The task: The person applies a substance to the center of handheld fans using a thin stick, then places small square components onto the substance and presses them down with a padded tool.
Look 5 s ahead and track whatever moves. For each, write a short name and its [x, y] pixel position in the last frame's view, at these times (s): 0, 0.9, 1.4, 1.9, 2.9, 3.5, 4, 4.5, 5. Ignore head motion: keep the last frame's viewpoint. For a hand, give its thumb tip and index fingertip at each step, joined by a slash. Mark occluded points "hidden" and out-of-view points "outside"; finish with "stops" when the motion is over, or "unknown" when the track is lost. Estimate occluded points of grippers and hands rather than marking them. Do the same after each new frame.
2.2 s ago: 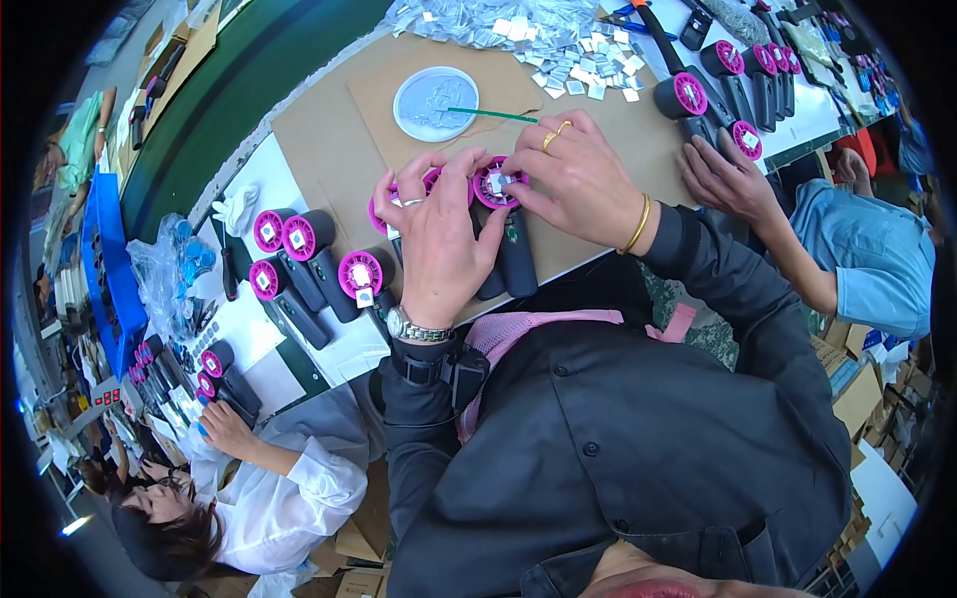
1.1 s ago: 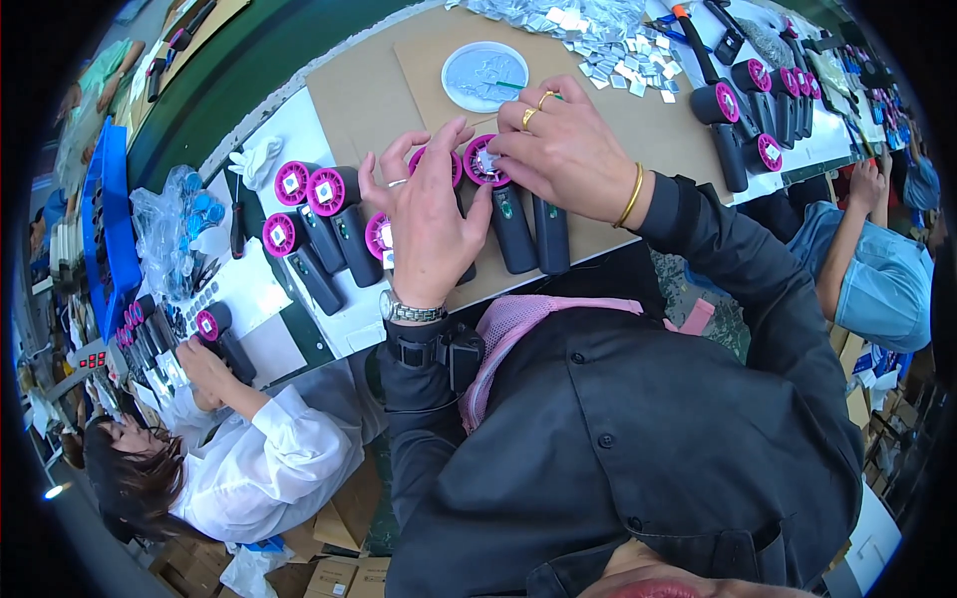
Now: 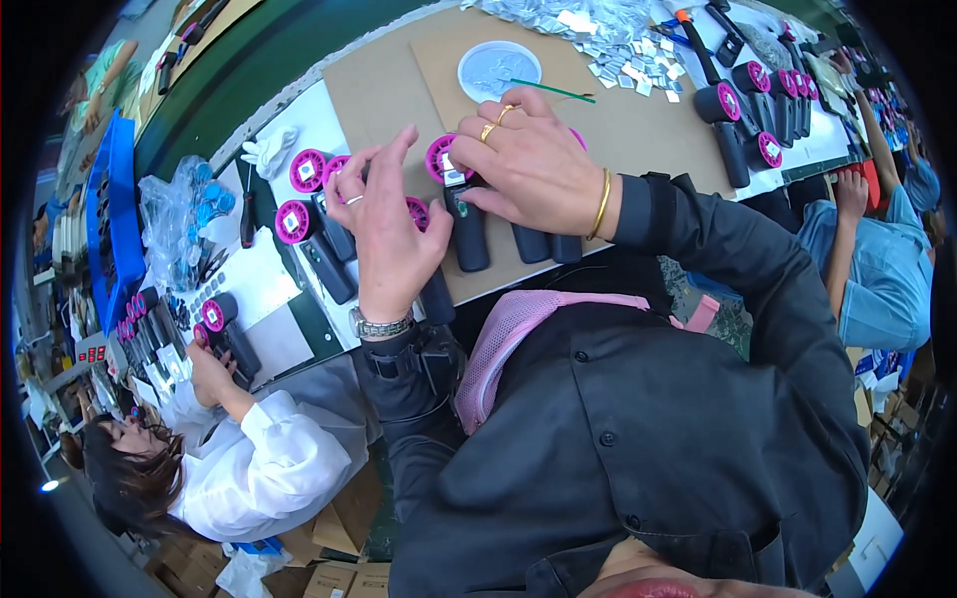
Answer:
thin green stick: [552, 90] [552, 90] [552, 90] [552, 90] [552, 90] [537, 90] [556, 68] [532, 85] [542, 45]
left hand: [436, 202]/[414, 131] [448, 183]/[414, 120] [395, 248]/[364, 181] [405, 251]/[366, 191] [414, 244]/[371, 192] [468, 216]/[451, 185] [505, 184]/[494, 158] [503, 182]/[491, 159] [505, 174]/[492, 163]
right hand: [474, 184]/[462, 161] [459, 177]/[455, 159] [433, 231]/[424, 198] [423, 235]/[401, 217] [428, 235]/[415, 220] [560, 97]/[571, 79] [564, 75]/[566, 71] [547, 84]/[550, 86] [572, 50]/[560, 54]

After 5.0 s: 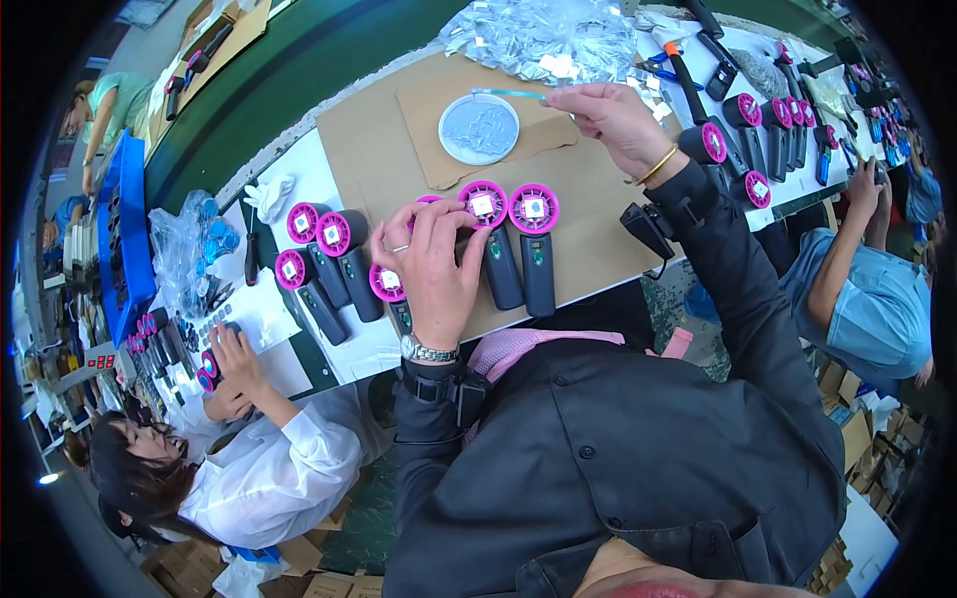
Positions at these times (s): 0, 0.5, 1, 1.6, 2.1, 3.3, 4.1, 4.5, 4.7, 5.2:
thin green stick: [523, 94] [535, 83] [535, 203] [524, 227] [541, 208] [529, 121] [523, 132] [473, 229] [471, 229] [487, 210]
left hand: [484, 231]/[471, 221] [484, 231]/[464, 228] [480, 233]/[457, 213] [484, 231]/[462, 204] [483, 230]/[462, 202] [440, 250]/[412, 211] [436, 251]/[404, 210] [435, 247]/[405, 206] stops
right hand: [552, 99]/[541, 102] [581, 91]/[559, 90] [568, 218]/[561, 198] [567, 252]/[544, 242] [567, 217]/[561, 205] [550, 124]/[544, 130] [559, 142]/[542, 136] [521, 242]/[488, 229] [524, 248]/[485, 234] [517, 221]/[503, 208]

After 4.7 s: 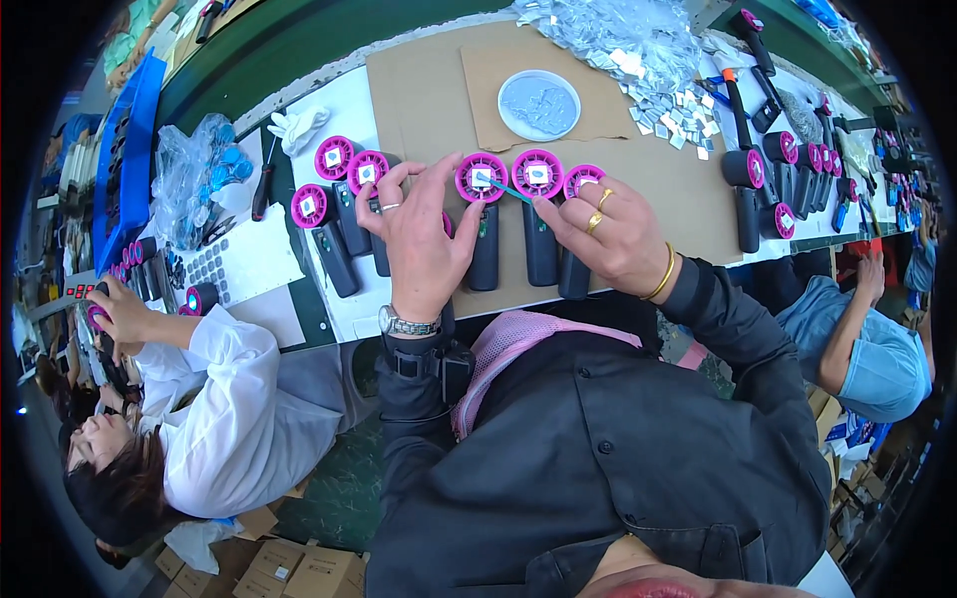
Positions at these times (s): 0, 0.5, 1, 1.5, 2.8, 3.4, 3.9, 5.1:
thin green stick: [520, 196] [537, 182] [580, 120] [591, 114] [513, 192] [472, 237] [495, 223] [585, 108]
left hand: [476, 205]/[459, 156] [477, 205]/[458, 158] [472, 212]/[451, 164] [435, 239]/[407, 190] [432, 250]/[400, 197] [439, 253]/[398, 197] [438, 254]/[401, 201] [431, 281]/[397, 259]
right hand: [570, 226]/[540, 202] [569, 198]/[557, 181] [608, 129]/[600, 128] [601, 115]/[601, 107] [555, 198]/[536, 182] [525, 273]/[482, 255] [514, 247]/[497, 228] [628, 147]/[631, 135]

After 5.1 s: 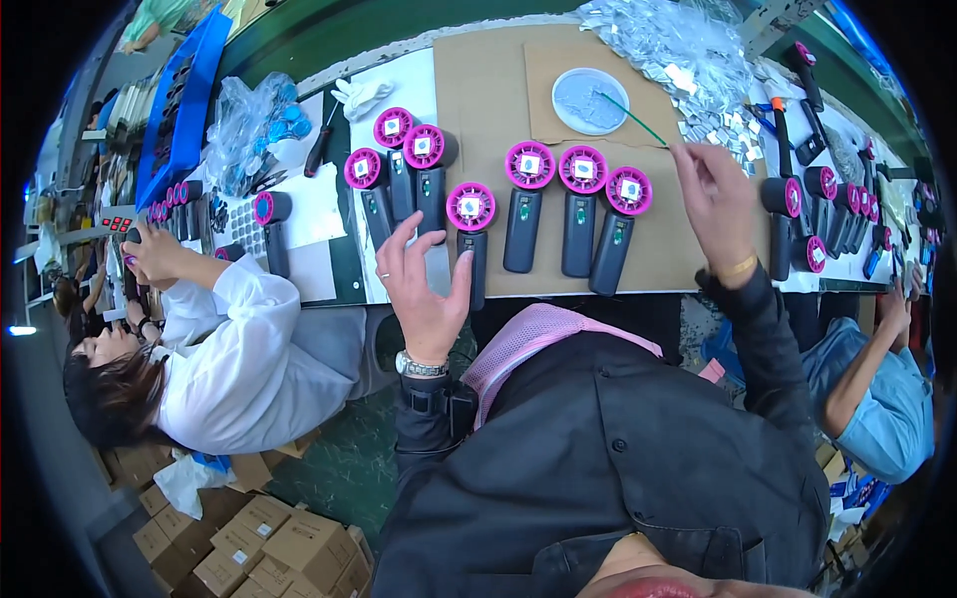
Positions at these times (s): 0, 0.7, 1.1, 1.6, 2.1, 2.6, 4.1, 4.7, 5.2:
black and pink handheld fan: [618, 230] [615, 233] [597, 228] [578, 221] [548, 207] [518, 183] [489, 177] stops
black and pink handheld fan: [580, 211] [580, 211] [562, 206] [542, 200] [514, 180] [487, 159] [459, 156] stops
black and pink handheld fan: [525, 206] [525, 206] [518, 207] [500, 207] [477, 203] [449, 190] [429, 191] stops
black and pink handheld fan: [471, 247] [464, 220] [461, 213] [451, 208] [431, 201] [397, 192] [391, 201] stops
black and pink handheld fan: [429, 184] [429, 184] [429, 184] [419, 182] [400, 179] [366, 177] [363, 189] stops
black and pink handheld fan: [399, 166] [399, 166] [399, 166] [389, 164] [373, 165] [342, 170] [343, 178] stops
black and pink handheld fan: [374, 203] [374, 203] [374, 203] [365, 207] [354, 212] [335, 206] [330, 233] stops
black and pink handheld fan: [804, 247] [804, 247] [804, 247] [804, 247] [804, 247] [804, 247] [812, 235] [784, 278] [604, 200]
left hand: [470, 257]/[441, 230] [479, 224]/[449, 223] [478, 211]/[447, 213] [463, 214]/[431, 210] [444, 204]/[417, 212] [409, 192]/[379, 204] [635, 215]/[632, 176] [729, 255]/[752, 202] [625, 228]/[605, 210]
right hand: [675, 159]/[679, 147] [618, 245]/[637, 235] [596, 241]/[616, 230] [573, 240]/[597, 228] [544, 226]/[566, 210] [505, 204]/[523, 187] [805, 247]/[830, 250] [777, 308]/[818, 271] [803, 213]/[823, 210]

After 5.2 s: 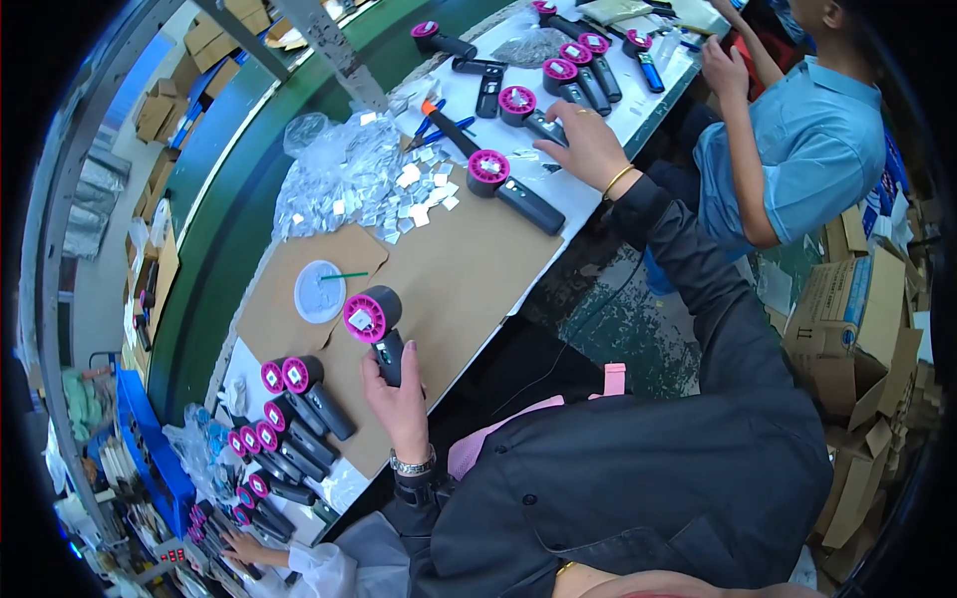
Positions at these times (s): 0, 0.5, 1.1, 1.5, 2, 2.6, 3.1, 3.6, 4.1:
black and pink handheld fan: [383, 342] [381, 372] [366, 379] stops
black and pink handheld fan: [538, 120] [506, 195] [388, 346] [388, 346] [388, 346] [388, 346] [388, 346] [387, 349] [382, 340]
black and pink handheld fan: [514, 191] [509, 190] [503, 189] [486, 229] [423, 316] stops
black and pink handheld fan: [573, 90] [573, 90] [573, 90] [573, 90] [573, 90] [580, 92] [577, 119] [507, 194] [447, 280]
left hand: [411, 344]/[395, 343] [402, 372]/[367, 376] [394, 376]/[347, 380] [455, 362]/[396, 327] [449, 367]/[391, 332] stops
right hand: [542, 143]/[551, 117] [522, 221]/[532, 191] [468, 251]/[474, 217] [484, 251]/[492, 205] [460, 255]/[466, 232] [565, 110]/[587, 87] [567, 141]/[582, 117] [507, 208]/[517, 181] [456, 292]/[450, 256]

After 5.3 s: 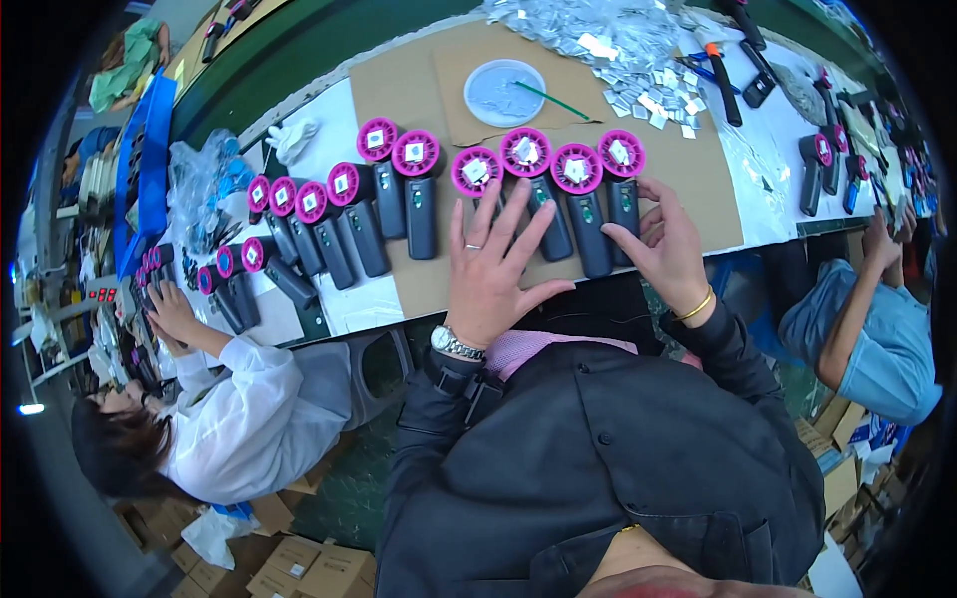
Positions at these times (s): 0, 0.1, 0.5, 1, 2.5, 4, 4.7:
thin green stick: [553, 100] [553, 100] [553, 100] [553, 100] [543, 99] [603, 77] [590, 99]
black and pink handheld fan: [481, 206] [484, 208] [479, 211] [466, 220] stops
black and pink handheld fan: [540, 191] [537, 190] [525, 193] [505, 200] [546, 185] stops
black and pink handheld fan: [585, 209] [587, 210] [577, 214] [552, 229] [606, 162] stops
black and pink handheld fan: [622, 193] [620, 192] [613, 193] [585, 198] hidden hidden hidden
left hand: [563, 276]/[548, 206] [574, 279]/[571, 204] [564, 270]/[567, 210] [543, 287]/[548, 228] [519, 207]/[512, 167] [611, 280]/[627, 225] [595, 278]/[614, 207]
right hand: [610, 230]/[639, 178] [607, 230]/[635, 177] [599, 240]/[626, 184] [577, 249]/[606, 189] [563, 115]/[574, 105] [617, 85]/[623, 82] [607, 100]/[614, 101]

